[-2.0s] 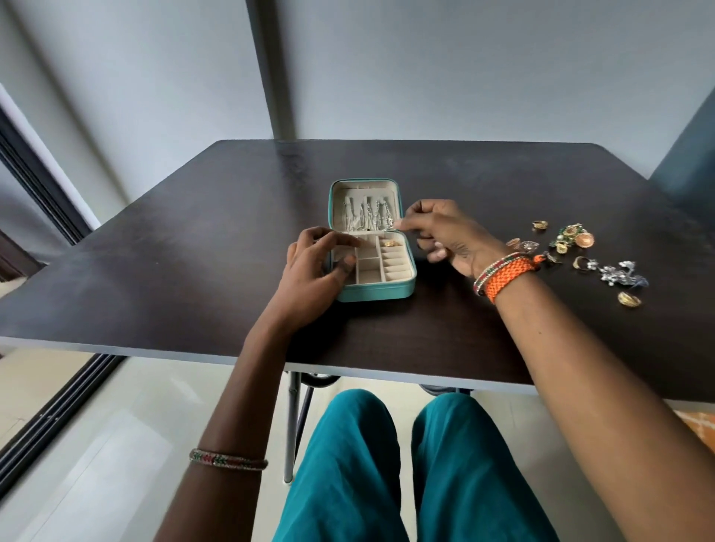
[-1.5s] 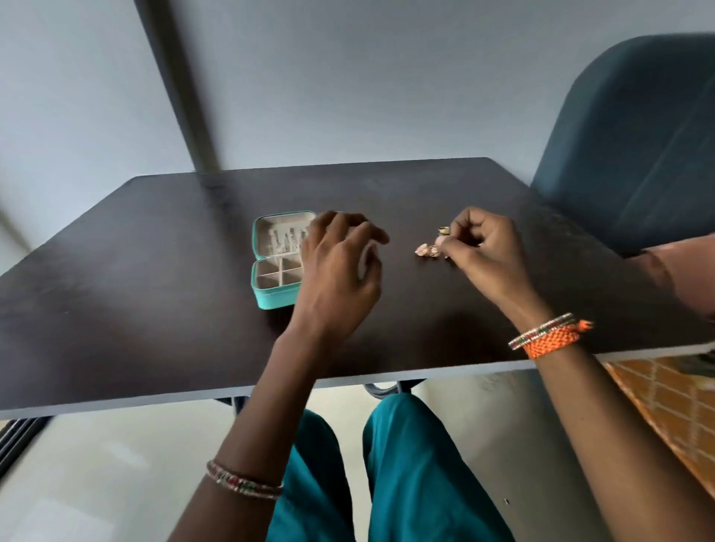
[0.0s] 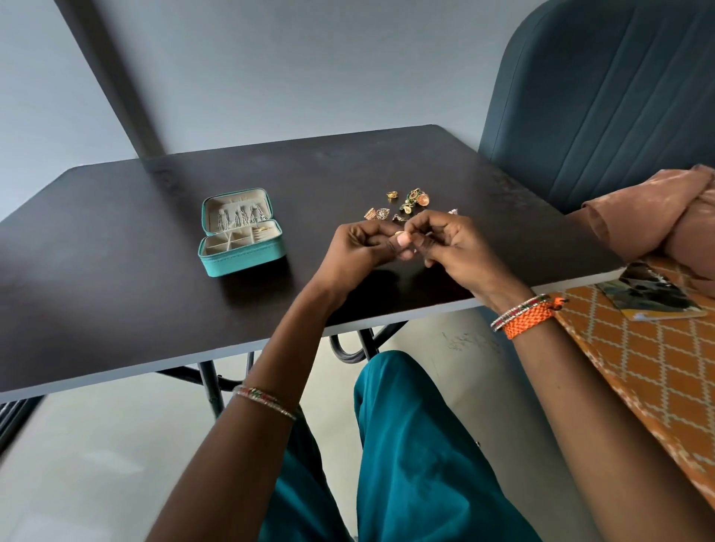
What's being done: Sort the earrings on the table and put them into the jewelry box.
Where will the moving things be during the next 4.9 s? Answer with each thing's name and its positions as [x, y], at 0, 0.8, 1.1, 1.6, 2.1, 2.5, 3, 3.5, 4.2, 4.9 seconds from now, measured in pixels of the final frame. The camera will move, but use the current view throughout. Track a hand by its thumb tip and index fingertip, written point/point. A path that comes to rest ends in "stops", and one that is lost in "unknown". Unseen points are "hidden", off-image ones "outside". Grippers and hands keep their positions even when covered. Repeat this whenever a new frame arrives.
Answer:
oval gold ring: hidden [263, 210] [255, 216] [264, 234] stops
gold ring: [392, 196] [392, 196] [392, 196] [392, 196] [392, 196] [392, 196] [392, 196] [392, 196] [392, 195] [365, 163]
left hand: [405, 242]/[413, 246] [227, 201]/[235, 208] [219, 242]/[211, 224] [212, 260]/[218, 227] [211, 259]/[224, 234] [213, 258]/[225, 234] [211, 258]/[224, 233] [229, 252]/[246, 234] [353, 198]/[361, 195] [357, 148]/[361, 182]
right hand: [404, 239]/[402, 239] [277, 218]/[271, 214] [271, 223]/[263, 219] [278, 234]/[270, 237] [267, 230]/[269, 234] [281, 221]/[267, 229] [278, 225]/[264, 238] [312, 193]/[294, 205] [393, 190]/[391, 188] [367, 164]/[364, 166]

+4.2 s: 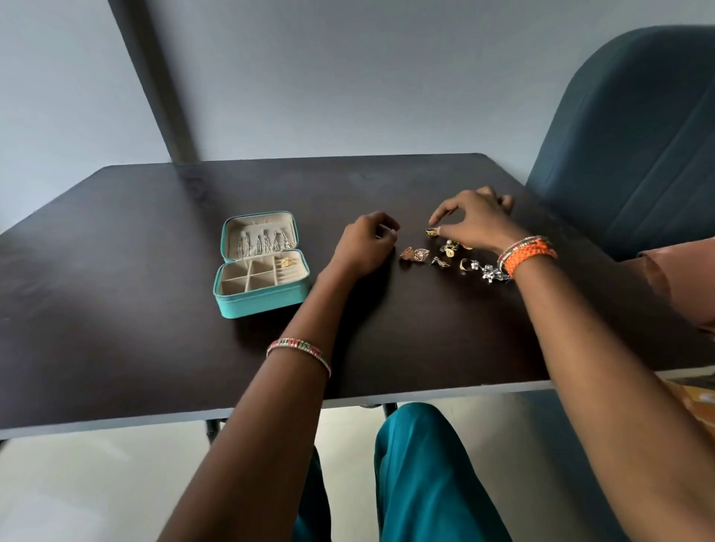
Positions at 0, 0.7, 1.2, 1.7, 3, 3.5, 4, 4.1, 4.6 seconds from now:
gold ring: [432, 232] [411, 201] [337, 229] [292, 256] [286, 274] [292, 273] stops
left hand: [390, 233]/[398, 230] [404, 184]/[405, 224] [275, 185]/[291, 242] [232, 279]/[240, 258] [226, 280]/[247, 264] [224, 279]/[241, 260] [304, 271]/[319, 252] [335, 259]/[350, 239] [376, 232]/[381, 223]
right hand: [435, 228]/[432, 225] [412, 202]/[409, 205] [343, 230]/[337, 239] [287, 251]/[292, 268] [283, 276]/[297, 270] [293, 249]/[316, 245] [386, 231]/[408, 237] [420, 232]/[438, 237] [471, 234]/[469, 227]

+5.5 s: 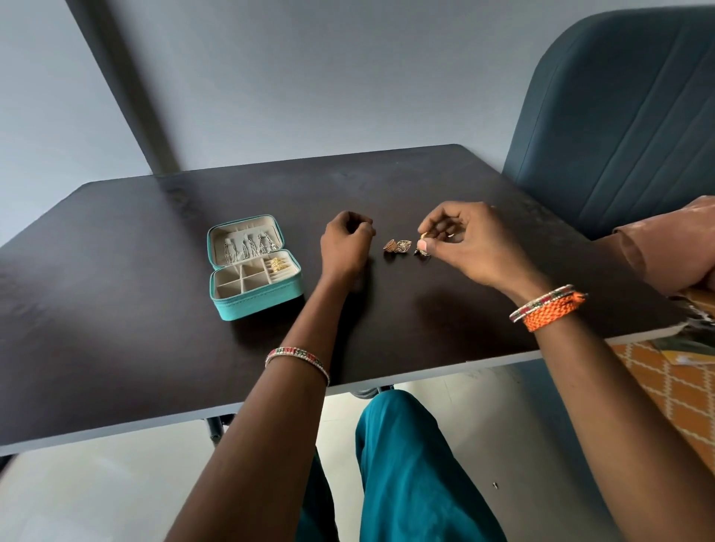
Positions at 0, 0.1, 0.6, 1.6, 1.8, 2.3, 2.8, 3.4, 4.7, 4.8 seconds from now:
gold band ring: [425, 236] [404, 237] [310, 256] [286, 277] [285, 279] [279, 283] [283, 284] [283, 274] stops
silver earring cluster: [476, 256] [476, 256] [476, 256] [476, 256] [476, 256] [476, 256] [476, 256] [476, 256] [462, 268] [464, 270]
left hand: [367, 226]/[375, 226] [366, 222]/[375, 227] [307, 263]/[311, 255] [231, 305]/[232, 264] [230, 305]/[232, 265] [229, 305]/[238, 269] [230, 305]/[238, 272] [231, 299]/[237, 273] [395, 259]/[412, 246] [398, 259]/[416, 248]
right hand: [417, 244]/[419, 236] [401, 243]/[407, 236] [316, 265]/[311, 252] [291, 274]/[289, 278] [291, 275]/[285, 280] [281, 281]/[290, 264] [285, 281]/[293, 265] [296, 253]/[307, 254] [467, 265]/[459, 255] [476, 258]/[471, 244]

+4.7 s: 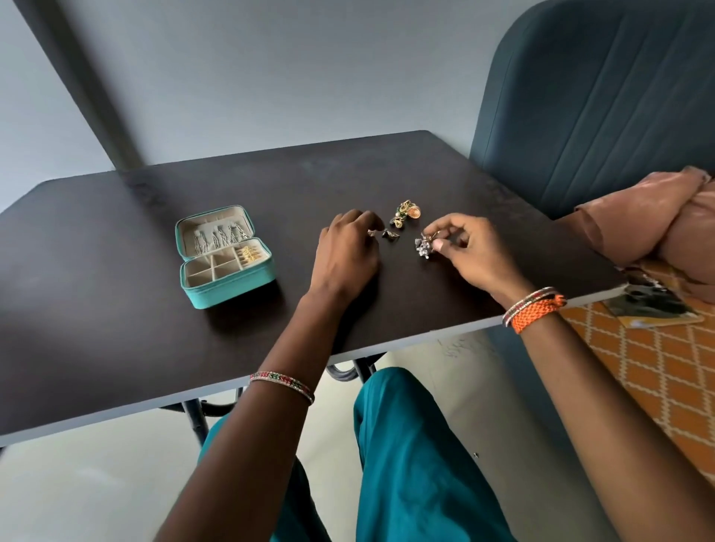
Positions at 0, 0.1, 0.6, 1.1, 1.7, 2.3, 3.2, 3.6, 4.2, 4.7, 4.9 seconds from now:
rose-gold bell earring: hidden hidden hidden hidden hidden hidden [360, 232] [396, 251] [426, 257] stops
silver triangular earring: hidden hidden [430, 248] [427, 244] [478, 243] [406, 243] [328, 229] [343, 236] hidden hidden hidden
silver earring cluster: [426, 245] [427, 246] [471, 236] [452, 249] stops
green and gold earrings: [401, 213] [401, 213] [401, 213] [401, 213] [401, 213] [401, 213] [401, 213] [401, 213] [427, 230] [437, 229] [449, 234]
left hand: [363, 240]/[380, 228] [366, 240]/[384, 229] [362, 241]/[385, 231] [359, 240]/[381, 229] [377, 237]/[396, 233] [407, 227]/[414, 228] [321, 233]/[336, 214] [337, 240]/[355, 224] [355, 232]/[370, 224] stops
right hand: [433, 243]/[425, 234] [441, 236]/[436, 223] [481, 224]/[472, 215] [429, 243]/[432, 244] [462, 223]/[459, 227] [409, 231]/[404, 233] [370, 233]/[357, 218] [410, 248]/[387, 234] [430, 220]/[416, 219] [450, 225]/[427, 226] [465, 219]/[443, 224]

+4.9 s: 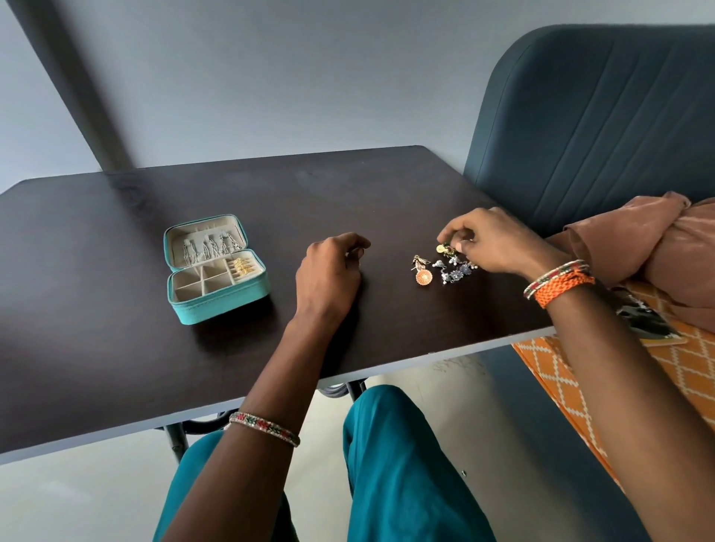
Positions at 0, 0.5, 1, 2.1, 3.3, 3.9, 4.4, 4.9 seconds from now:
silver triangular earring: hidden hidden hidden [400, 243] [312, 227] [316, 240] stops
silver triangular earring: hidden hidden hidden [367, 266] [299, 243] stops
green and gold earrings: [446, 251] [450, 250] [430, 251] stops
left hand: [353, 249]/[369, 241] [355, 249]/[370, 241] [355, 250]/[370, 241] [362, 254]/[370, 244] [311, 239]/[307, 232] [307, 233]/[298, 229] [348, 212]/[354, 212] [398, 253]/[401, 262]
right hand: [463, 237]/[440, 241] [482, 245]/[454, 243] [446, 249]/[430, 252] [400, 233]/[391, 226] [314, 234]/[312, 225] [325, 231]/[313, 228] [429, 221]/[406, 221] [409, 265]/[418, 267]

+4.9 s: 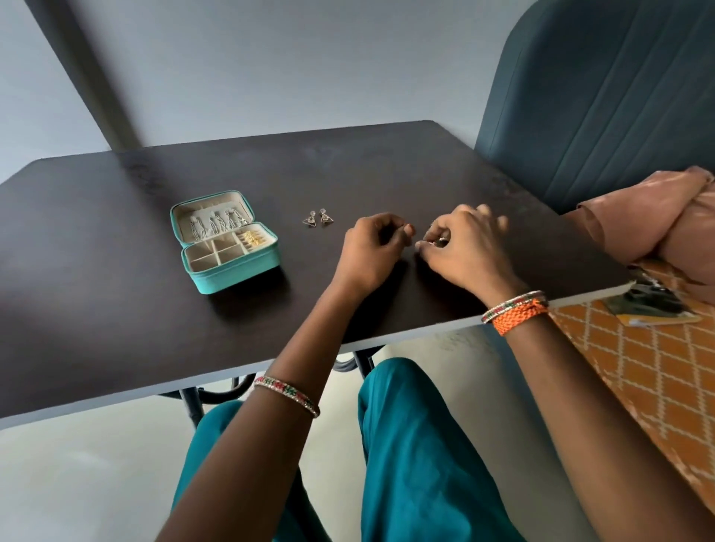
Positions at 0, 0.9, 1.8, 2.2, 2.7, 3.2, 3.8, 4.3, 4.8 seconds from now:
rose-gold bell earring: [427, 246] [417, 241] [404, 230] [402, 239] stops
rose-gold bell earring: [476, 259] [476, 259] [476, 259] [476, 255] [482, 232] [482, 221] [475, 216] [455, 244] hidden
left hand: [406, 227]/[409, 236] [407, 223]/[408, 225] [405, 216]/[408, 219] [403, 221]/[408, 227] stops
right hand: [417, 239]/[426, 241] [417, 208]/[408, 218] [500, 227]/[494, 225] [470, 252]/[485, 256] [486, 229]/[488, 230] [467, 224]/[468, 219] [463, 219]/[455, 209] [457, 215]/[445, 214] [427, 241]/[431, 240]

